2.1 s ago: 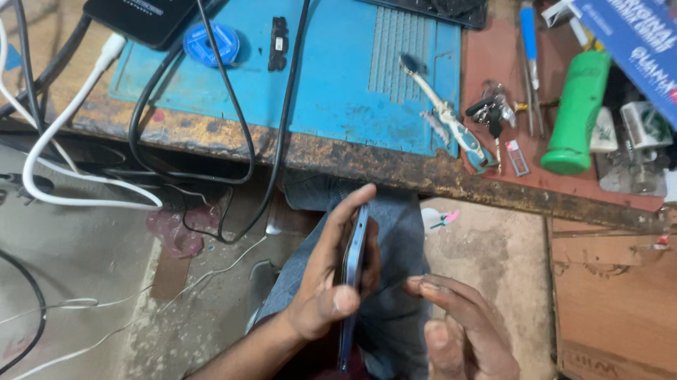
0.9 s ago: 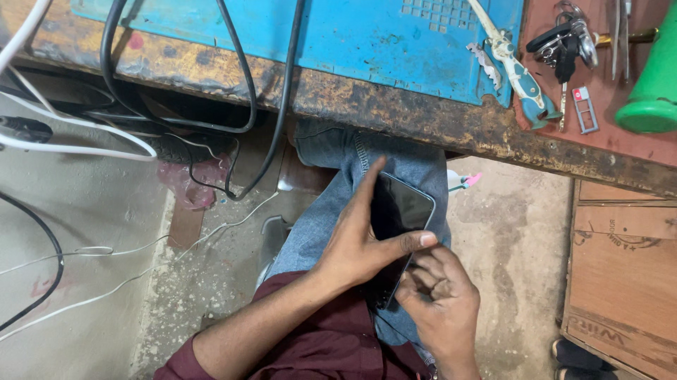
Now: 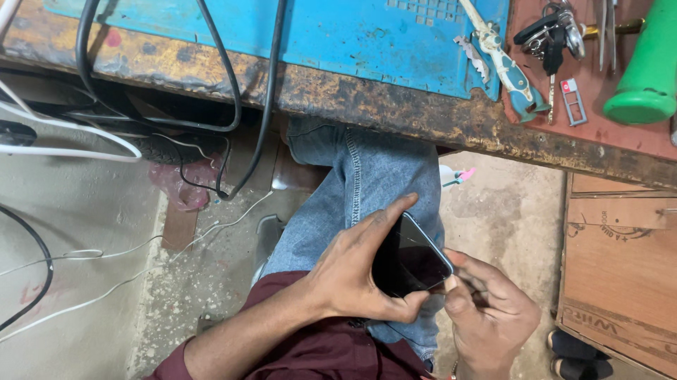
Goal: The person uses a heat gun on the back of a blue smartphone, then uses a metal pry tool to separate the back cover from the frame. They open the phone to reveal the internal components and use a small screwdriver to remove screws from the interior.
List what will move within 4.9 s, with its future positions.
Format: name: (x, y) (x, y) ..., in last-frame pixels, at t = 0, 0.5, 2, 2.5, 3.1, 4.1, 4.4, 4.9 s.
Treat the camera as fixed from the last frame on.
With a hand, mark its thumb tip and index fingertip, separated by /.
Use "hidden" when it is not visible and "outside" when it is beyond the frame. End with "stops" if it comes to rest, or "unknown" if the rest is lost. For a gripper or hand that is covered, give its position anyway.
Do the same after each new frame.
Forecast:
blue smartphone with cracked screen: (408, 266) (388, 322) (421, 337) (412, 319) (432, 316) (415, 322) (413, 324) (418, 317)
left hand: (417, 302)/(408, 191) (423, 305)/(427, 251) outside/(444, 235) (376, 374)/(417, 242) (393, 375)/(426, 251) outside/(415, 242) outside/(416, 246) outside/(419, 249)
right hand: (450, 285)/(459, 252) (445, 322)/(463, 284) (558, 372)/(492, 322) outside/(492, 340) (589, 360)/(583, 351) (505, 335)/(528, 333) (487, 364)/(522, 350) (523, 334)/(550, 346)

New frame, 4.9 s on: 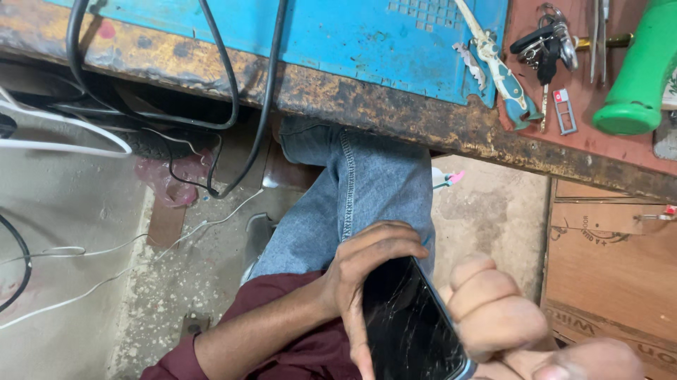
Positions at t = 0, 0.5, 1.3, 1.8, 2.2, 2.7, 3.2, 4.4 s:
blue smartphone with cracked screen: (410, 320) (424, 319) (444, 264) (427, 274) (383, 313) (338, 355) (327, 367) (333, 241)
left hand: outside/(412, 252) outside/(416, 257) (389, 268)/(400, 258) (402, 273)/(411, 235) (358, 311)/(370, 289) (306, 353)/(312, 346) (289, 367)/(297, 360) (344, 237)/(305, 170)
right hand: (513, 337)/(538, 349) (570, 359)/(572, 342) (484, 253)/(505, 232) (458, 257)/(465, 237) (397, 303)/(401, 282) (349, 346)/(363, 316) (334, 359)/(352, 323) (369, 302)/(376, 273)

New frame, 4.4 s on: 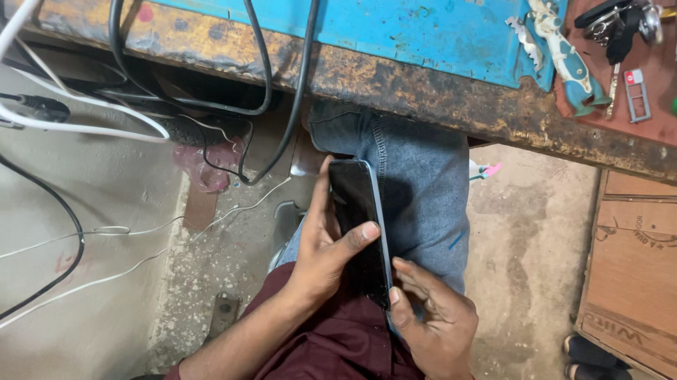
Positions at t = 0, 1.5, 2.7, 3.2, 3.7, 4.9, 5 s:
blue smartphone with cracked screen: (362, 232) (410, 261) (439, 320) (432, 321) (433, 324) (414, 340) (413, 341)
left hand: (375, 229)/(336, 158) (427, 302)/(392, 167) (446, 361)/(458, 261) (429, 368)/(460, 272) (424, 353)/(453, 268) (417, 347)/(449, 271) (416, 346)/(450, 269)
right hand: (397, 295)/(405, 267) (674, 143)/outside outside/(490, 334) (443, 345)/(466, 342) outside/(524, 315) (428, 373)/(447, 354) (427, 364)/(445, 352)

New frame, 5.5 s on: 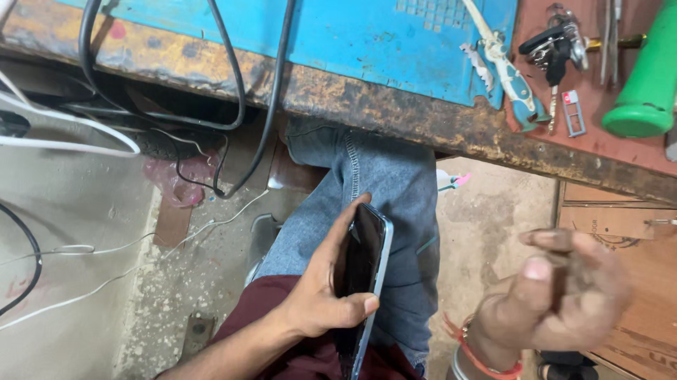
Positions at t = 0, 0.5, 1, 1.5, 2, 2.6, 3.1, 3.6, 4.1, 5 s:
blue smartphone with cracked screen: (363, 280) (386, 268) (389, 235) (385, 253) (383, 266) (370, 231) (366, 234) (370, 239) (364, 243) (366, 248)
metal tweezers: (610, 42) (604, 11) outside (542, 292) (507, 301) (434, 280) (433, 283) (430, 284) (449, 288) (472, 289)
left hand: (368, 305)/(365, 202) (401, 310)/(374, 162) (422, 281)/(387, 163) (372, 262)/(375, 229) (296, 244)/(391, 240) (316, 190)/(354, 202) (323, 194)/(352, 206) (331, 203)/(363, 219) (326, 215)/(360, 231) (333, 223)/(355, 235)
right hand: (546, 258)/(577, 234) (625, 52)/(655, 16) (663, 140)/outside (495, 257)/(544, 250) (477, 277)/(530, 271) (415, 260)/(432, 251) (411, 259)/(425, 250) (408, 259)/(419, 251) (411, 265)/(420, 260) (412, 262)/(420, 247)

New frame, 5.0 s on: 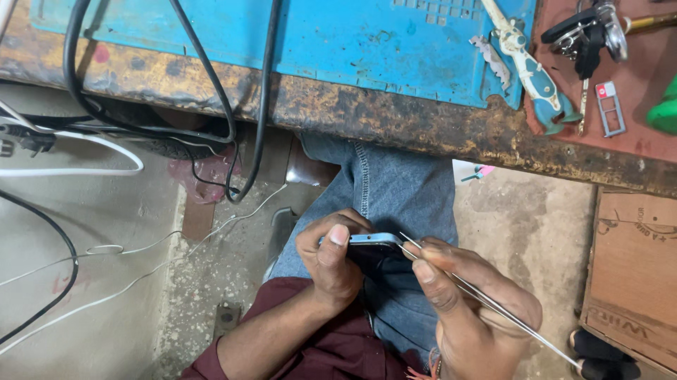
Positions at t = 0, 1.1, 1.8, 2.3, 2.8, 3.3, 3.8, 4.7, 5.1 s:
blue smartphone with cracked screen: (374, 255) (374, 258) (383, 253) (371, 267) (374, 288) (393, 315) (405, 320) (411, 343) (407, 332)
metal tweezers: (489, 303) (495, 279) (487, 306) outside (660, 15) stops
left hand: (339, 232)/(365, 240) (345, 237)/(366, 245) (397, 255)/(344, 192) (381, 279)/(351, 183) (389, 319)/(383, 203) (406, 334)/(421, 238) (410, 353)/(429, 250) outside/(435, 284) outside/(435, 263)
right hand: (422, 272)/(432, 256) (427, 264)/(428, 246) (426, 268)/(435, 251) outside outside outside/(455, 263) outside/(471, 259) outside/(475, 334) outside/(473, 285)

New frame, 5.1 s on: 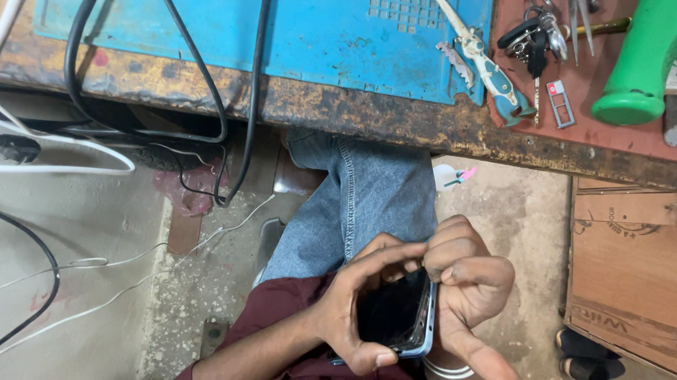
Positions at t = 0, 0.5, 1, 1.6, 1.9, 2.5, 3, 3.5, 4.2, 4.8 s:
blue smartphone with cracked screen: (395, 315) (403, 317) (389, 317) (364, 276) (366, 273) (387, 265) (373, 253) (353, 237) (349, 243) (372, 243)
left hand: (389, 361)/(418, 251) (386, 358)/(418, 279) (384, 359)/(397, 263) (357, 311)/(383, 266) (363, 308)/(391, 270) (390, 291)/(407, 238) (347, 237)/(301, 192) (370, 271)/(311, 184) (367, 280)/(310, 178) (379, 302)/(343, 195)
right hand: (489, 375)/(453, 268) (508, 375)/(474, 281) (503, 353)/(459, 259) (409, 319)/(398, 273) (410, 319)/(402, 269) (436, 275)/(421, 236) (431, 292)/(438, 253) (389, 308)/(394, 273) (381, 310)/(391, 267) (385, 283)/(406, 231)

